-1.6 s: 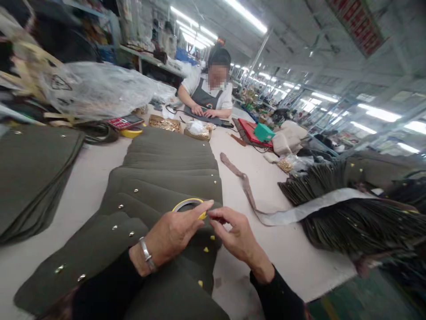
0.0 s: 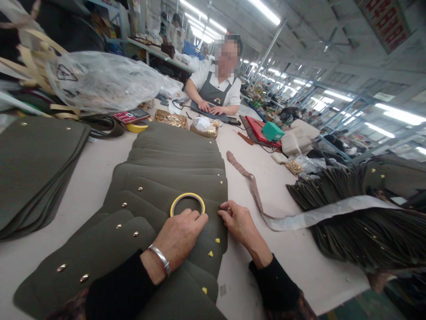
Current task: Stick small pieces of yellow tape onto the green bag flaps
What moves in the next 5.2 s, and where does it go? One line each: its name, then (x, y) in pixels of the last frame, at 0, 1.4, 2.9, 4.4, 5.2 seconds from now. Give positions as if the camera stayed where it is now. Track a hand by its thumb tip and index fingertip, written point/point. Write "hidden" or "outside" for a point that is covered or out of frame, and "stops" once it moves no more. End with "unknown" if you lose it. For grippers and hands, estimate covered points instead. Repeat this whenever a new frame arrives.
yellow tape roll: (187, 208) (196, 214) (193, 201) (200, 206) (192, 202)
small yellow tape piece: hidden hidden hidden (214, 213) (223, 204)
left hand: (197, 225)/(201, 228) (207, 226)/(216, 207) (203, 220)/(205, 222) (209, 220)/(217, 210) (201, 219)/(204, 223)
right hand: (223, 212)/(221, 209) (217, 226)/(210, 227) (225, 206)/(227, 198) (220, 218)/(215, 221) (226, 202)/(226, 207)

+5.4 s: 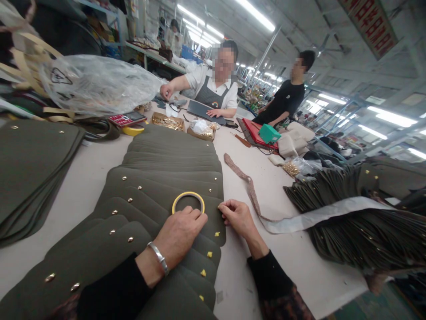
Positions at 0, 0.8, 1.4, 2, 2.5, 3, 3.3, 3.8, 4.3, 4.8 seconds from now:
yellow tape roll: (188, 206) (187, 206) (190, 209) (192, 207) (186, 205) (180, 199) (179, 199) (179, 200) (176, 203) (182, 204)
small yellow tape piece: hidden hidden hidden (207, 215) (210, 205) (207, 193) stops
left hand: (198, 224)/(201, 227) (195, 222)/(200, 225) (203, 219)/(212, 210) (202, 221)/(211, 211) (200, 217)/(199, 220) (192, 212)/(194, 214) (192, 211)/(194, 214) (193, 213)/(193, 216) (191, 211)/(199, 203) (195, 214)/(198, 198)
right hand: (220, 206)/(220, 211) (220, 208)/(216, 211) (221, 223)/(216, 224) (214, 219)/(208, 222) (211, 205)/(210, 208) (210, 194)/(207, 198) (214, 193)/(213, 188) (210, 194)/(206, 200) (214, 193)/(211, 188) (204, 213)/(196, 215)

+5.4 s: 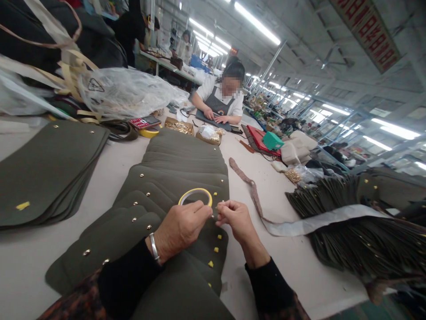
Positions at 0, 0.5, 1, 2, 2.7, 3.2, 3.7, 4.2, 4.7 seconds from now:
small yellow tape piece: (217, 207) (212, 215) (213, 217) hidden hidden hidden hidden hidden hidden
small yellow tape piece: hidden hidden hidden hidden (209, 212) (215, 209) (230, 206) (224, 202) (224, 201)
left hand: (206, 215)/(205, 220) (198, 214)/(201, 217) (198, 215)/(201, 217) (205, 213)/(212, 210) (205, 215)/(210, 212) (209, 216)/(209, 221) (205, 213)/(207, 216) (209, 219)/(207, 224) (206, 216)/(207, 219)
right hand: (215, 209)/(217, 212) (216, 217)/(213, 222) (220, 213)/(217, 214) (219, 214)/(213, 216) (216, 218)/(210, 220) (217, 213)/(214, 214) (229, 206)/(230, 209) (225, 202)/(225, 205) (229, 200)/(230, 194)

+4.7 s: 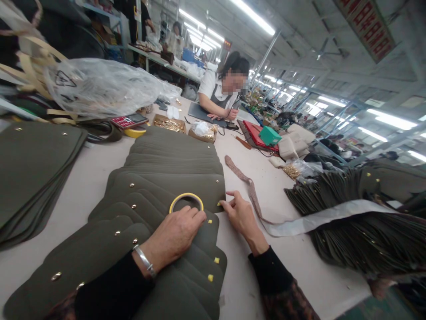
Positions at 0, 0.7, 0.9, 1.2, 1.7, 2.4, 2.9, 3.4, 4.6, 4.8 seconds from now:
yellow tape roll: (186, 207) (177, 195) (179, 198) (188, 202) (189, 205) (187, 203) (182, 200) (181, 202) (187, 206) (189, 206)
small yellow tape piece: (219, 204) (215, 215) (214, 219) (212, 225) stops
small yellow tape piece: hidden hidden hidden hidden (203, 210) (218, 198) (214, 198) (214, 199) hidden hidden
left hand: (199, 222)/(200, 225) (192, 208)/(193, 210) (194, 210)/(195, 212) (199, 213)/(208, 204) (200, 217)/(207, 201) (198, 217)/(200, 221) (191, 218)/(196, 221) (191, 216)/(196, 219) (201, 219)/(210, 199) (200, 218)/(209, 206)
right hand: (225, 202)/(226, 195) (222, 204)/(219, 210) (221, 218)/(218, 224) (223, 206)/(218, 204) (211, 216)/(203, 218) (217, 200)/(218, 203) (216, 198)/(215, 201) (218, 202)/(215, 203) (210, 217)/(203, 216) (211, 217)/(205, 221)

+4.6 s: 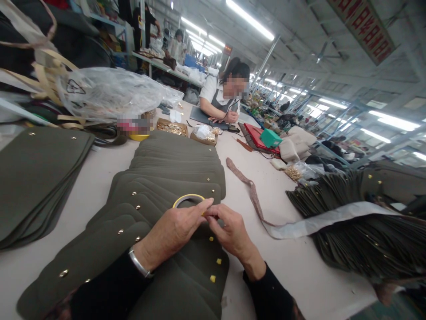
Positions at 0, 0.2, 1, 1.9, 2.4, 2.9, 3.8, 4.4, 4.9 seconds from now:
yellow tape roll: (190, 207) (191, 207) (188, 204) (185, 200) (185, 200) (184, 201) (190, 207) (185, 203) (181, 199)
small yellow tape piece: hidden (205, 213) (217, 202) (212, 215) (213, 215) hidden hidden hidden (213, 217)
small yellow tape piece: hidden hidden hidden hidden hidden hidden (203, 210) (204, 209) (211, 193)
left hand: (203, 219)/(212, 201) (202, 219)/(210, 207) (200, 213)/(200, 217) (196, 216)/(198, 218) (196, 215)/(198, 218) (195, 215)/(198, 217) (201, 216)/(209, 197) (199, 214)/(199, 219) (192, 213)/(195, 215)
right hand: (212, 218)/(204, 217) (213, 218)/(207, 222) (218, 201)/(217, 204) (216, 215)/(213, 219) (218, 217)/(215, 220) (217, 214)/(215, 222) (211, 215)/(204, 215) (208, 210)/(207, 213) (213, 192)/(212, 196)

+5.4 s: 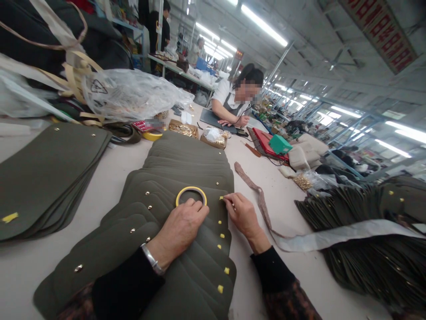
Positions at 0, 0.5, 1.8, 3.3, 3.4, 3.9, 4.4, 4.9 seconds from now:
left hand: (200, 216)/(203, 219) (202, 214)/(202, 218) (207, 214)/(211, 214) (202, 211)/(204, 212) (201, 210)/(204, 212) (198, 213)/(201, 217) stops
right hand: (228, 200)/(223, 200) (221, 197)/(219, 200) (231, 235)/(227, 232) (225, 203)/(223, 205) (223, 204)/(221, 206) (220, 215)/(218, 218) (217, 213)/(215, 212) (217, 217)/(214, 220)

